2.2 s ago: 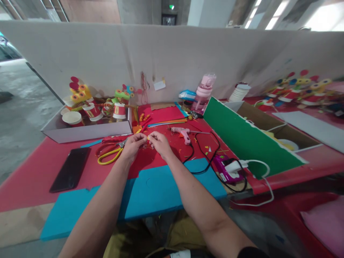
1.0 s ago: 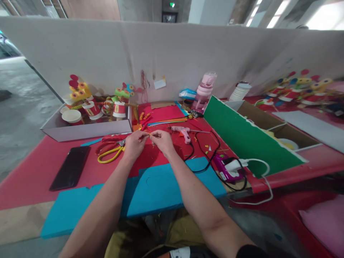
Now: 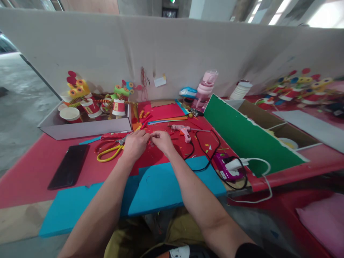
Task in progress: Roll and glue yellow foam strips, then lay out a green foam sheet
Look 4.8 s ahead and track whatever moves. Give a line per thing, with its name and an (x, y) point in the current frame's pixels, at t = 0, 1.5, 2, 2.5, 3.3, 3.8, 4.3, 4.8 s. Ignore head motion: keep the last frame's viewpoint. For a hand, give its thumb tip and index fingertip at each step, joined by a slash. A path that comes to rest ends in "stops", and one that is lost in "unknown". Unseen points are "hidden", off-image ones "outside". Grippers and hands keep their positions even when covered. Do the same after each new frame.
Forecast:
yellow foam strip: (150, 135) (145, 139) (134, 126) (139, 124) (147, 124) (150, 122) (151, 124) (141, 126)
red foam strip: hidden (148, 133) (147, 128) (153, 135) (145, 130) (141, 128) (144, 126) (153, 132)
left hand: (147, 139)/(148, 142) (151, 138)/(150, 132) (140, 129)/(142, 129) (146, 132)/(147, 132) (150, 136)/(147, 141) (149, 134)/(148, 138) (146, 132)/(146, 127) (148, 133)/(146, 135)
right hand: (151, 138)/(149, 138) (155, 126)/(154, 130) (151, 128)/(151, 134) (146, 133)/(147, 135) (149, 132)/(152, 137) (150, 131)/(153, 136) (152, 131)/(153, 135) (149, 132)/(149, 138)

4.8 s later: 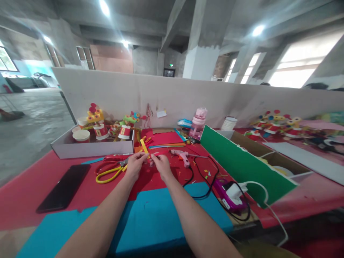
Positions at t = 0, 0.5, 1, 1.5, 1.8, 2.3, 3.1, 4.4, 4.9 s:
yellow foam strip: (145, 148) (143, 152) (147, 148) (147, 146) (146, 146) (141, 143) (146, 147) (147, 127) (151, 141)
red foam strip: (155, 154) (157, 153) (158, 154) (158, 154) (157, 153) (161, 147) (155, 155) (139, 139) (141, 149)
left hand: (150, 154)/(148, 156) (146, 153)/(144, 155) (136, 147)/(136, 149) (150, 155)/(150, 158) (150, 155)/(148, 158) (146, 153)/(144, 156) (151, 156)/(149, 159) (150, 136)/(149, 137) (151, 150)/(149, 151)
right hand: (151, 154)/(150, 160) (148, 160)/(149, 163) (150, 157)/(151, 159) (150, 155)/(150, 157) (151, 153)/(152, 157) (168, 146)/(168, 150) (151, 155)/(154, 156) (151, 135)/(150, 135) (150, 150)/(149, 149)

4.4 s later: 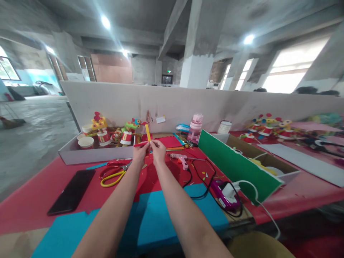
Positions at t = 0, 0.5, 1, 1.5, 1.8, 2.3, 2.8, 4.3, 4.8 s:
yellow foam strip: (148, 133) (152, 146) (155, 149) (155, 149) (155, 149) (158, 149) (164, 147) (160, 155) (160, 155)
red foam strip: (141, 144) (142, 154) (143, 155) (144, 155) (144, 155) (148, 151) stops
left hand: (151, 142)/(149, 142) (151, 154)/(150, 156) (153, 157)/(151, 161) (152, 157)/(151, 161) (153, 157)/(151, 160) (146, 153)/(144, 155) (142, 153)/(141, 155) (153, 158)/(150, 160) (153, 159)/(150, 160)
right hand: (151, 141)/(150, 140) (151, 154)/(150, 154) (153, 157)/(153, 157) (153, 157)/(153, 157) (153, 157)/(154, 158) (154, 157)/(156, 157) (160, 154)/(160, 155) (152, 159)/(154, 159) (156, 155)/(158, 159)

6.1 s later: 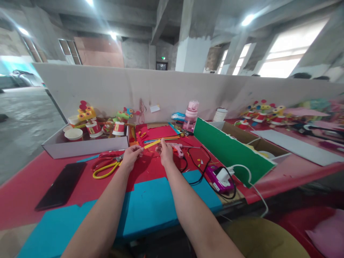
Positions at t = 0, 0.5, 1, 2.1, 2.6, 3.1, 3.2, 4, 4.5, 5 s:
yellow foam strip: (152, 144) (151, 145) (152, 143) (147, 152) (149, 154) stops
left hand: (145, 148)/(142, 150) (145, 149)/(142, 150) (145, 148)/(142, 150) (146, 145)/(147, 145) (146, 146)/(147, 147) (145, 147)/(147, 149) (144, 147)/(146, 148) (145, 145)/(147, 144) (145, 146)/(147, 147) (145, 146)/(146, 148)
right hand: (160, 139)/(159, 143) (158, 140)/(158, 144) (159, 138)/(157, 141) (149, 145)/(147, 146) stops

